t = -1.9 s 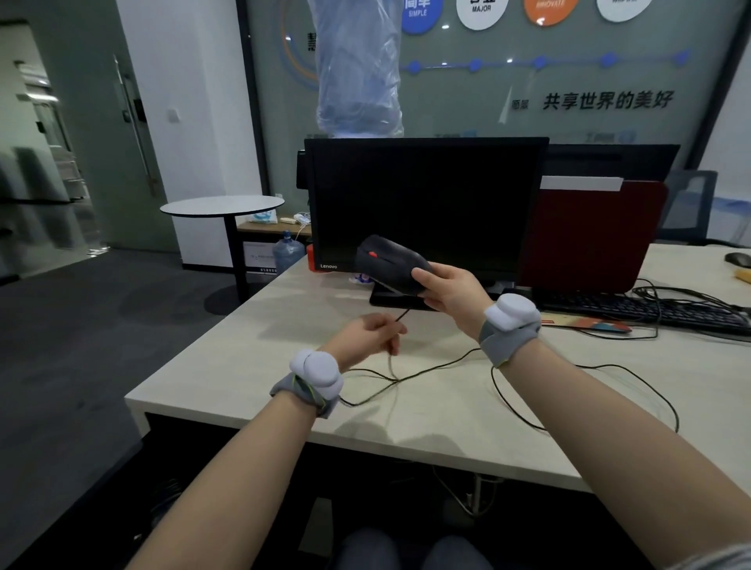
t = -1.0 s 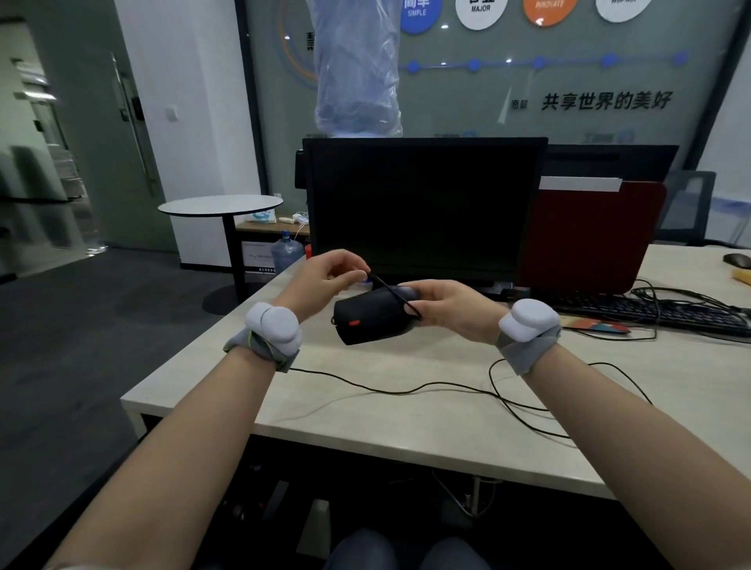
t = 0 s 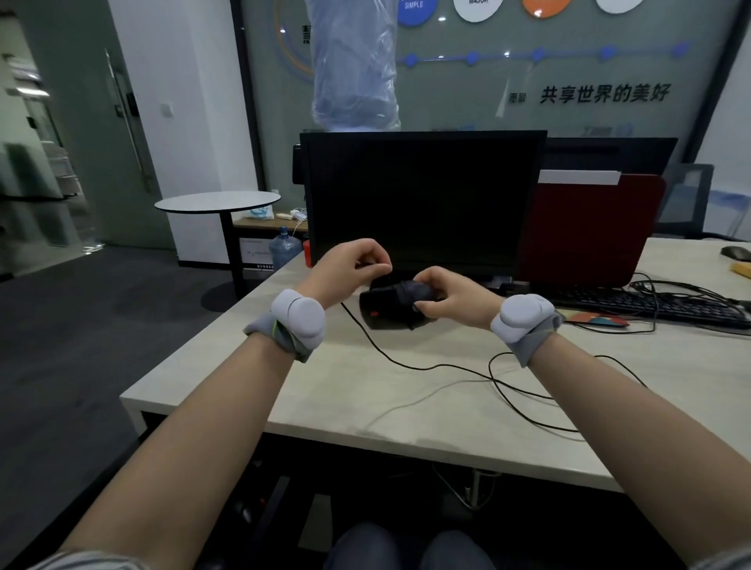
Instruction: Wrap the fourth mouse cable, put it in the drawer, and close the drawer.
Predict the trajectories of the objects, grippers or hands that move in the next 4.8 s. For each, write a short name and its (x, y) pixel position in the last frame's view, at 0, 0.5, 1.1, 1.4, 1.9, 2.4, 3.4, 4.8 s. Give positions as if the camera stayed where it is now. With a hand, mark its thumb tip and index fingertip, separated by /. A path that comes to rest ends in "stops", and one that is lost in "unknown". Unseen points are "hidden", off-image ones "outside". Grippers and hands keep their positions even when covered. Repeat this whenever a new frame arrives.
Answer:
black wired mouse with red scroll wheel: (394, 304) (372, 257) (408, 285) (410, 299) (384, 325) (397, 221) (390, 317) (397, 315)
left hand: (390, 266)/(392, 264) (353, 277)/(359, 282) (393, 304)/(384, 310) (403, 289)/(407, 278) (388, 280)/(392, 272) (400, 292)/(407, 293) (390, 276)/(396, 280) (404, 285)/(408, 283)
right hand: (413, 305)/(409, 287) (403, 262)/(388, 257) (416, 290)/(422, 267) (419, 301)/(419, 279) (406, 307)/(384, 302) (415, 232)/(409, 226) (417, 307)/(400, 297) (424, 297)/(406, 287)

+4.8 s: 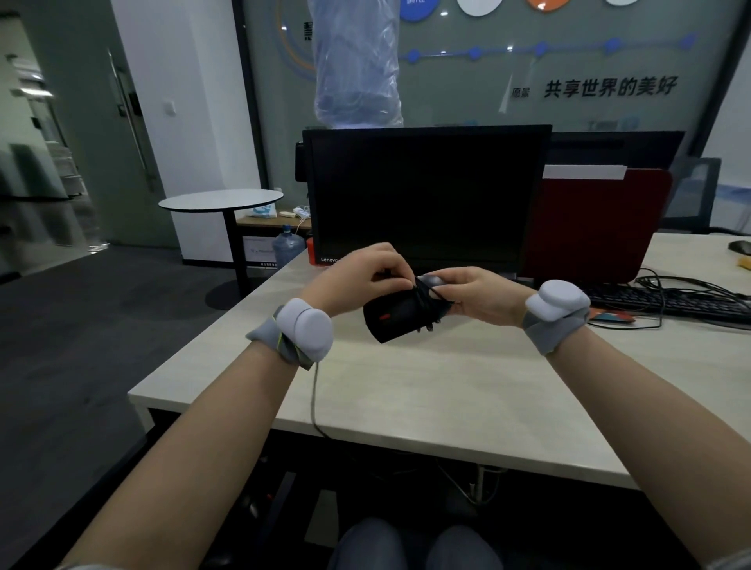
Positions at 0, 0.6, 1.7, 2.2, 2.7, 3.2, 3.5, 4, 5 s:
black wired mouse with red scroll wheel: (402, 311) (386, 286) (406, 258) (399, 299) (375, 275) (397, 254) (406, 261) (406, 270) (386, 306)
left hand: (408, 281)/(413, 280) (383, 249)/(394, 249) (399, 291)/(394, 308) (396, 282)/(384, 267) (359, 263)/(359, 258) (380, 280)/(392, 294) (402, 297)/(403, 308) (392, 297)/(391, 311) (391, 264)/(391, 265)
right hand: (429, 294)/(410, 283) (424, 275)/(389, 266) (421, 258)/(426, 245) (423, 278)/(408, 276) (409, 262)/(385, 265) (422, 251)/(411, 244) (423, 256)/(424, 246) (419, 264)/(424, 257) (418, 282)/(404, 290)

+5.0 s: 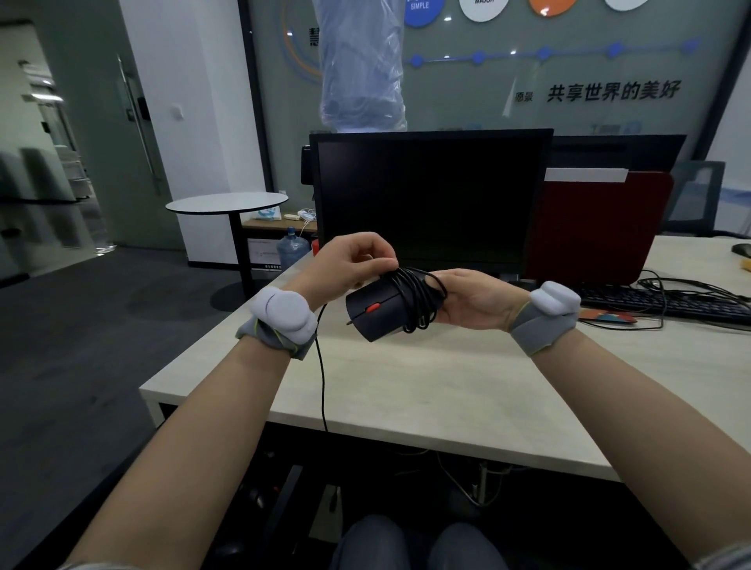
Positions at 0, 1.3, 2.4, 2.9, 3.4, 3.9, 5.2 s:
black wired mouse with red scroll wheel: (391, 303) (424, 248) (376, 267) (328, 313) (175, 490) outside hidden
cream desk drawer with red handle: hidden hidden hidden outside outside outside (187, 565)
left hand: (396, 262)/(396, 263) (412, 315)/(420, 301) (358, 272)/(368, 267) (292, 344)/(307, 349) (139, 500)/(144, 499) outside (146, 540)/(145, 507)
right hand: (422, 280)/(408, 287) (442, 248)/(439, 243) (408, 261)/(387, 261) (347, 310)/(347, 304) (194, 469)/(191, 471) outside/(170, 565) (183, 560)/(227, 529)

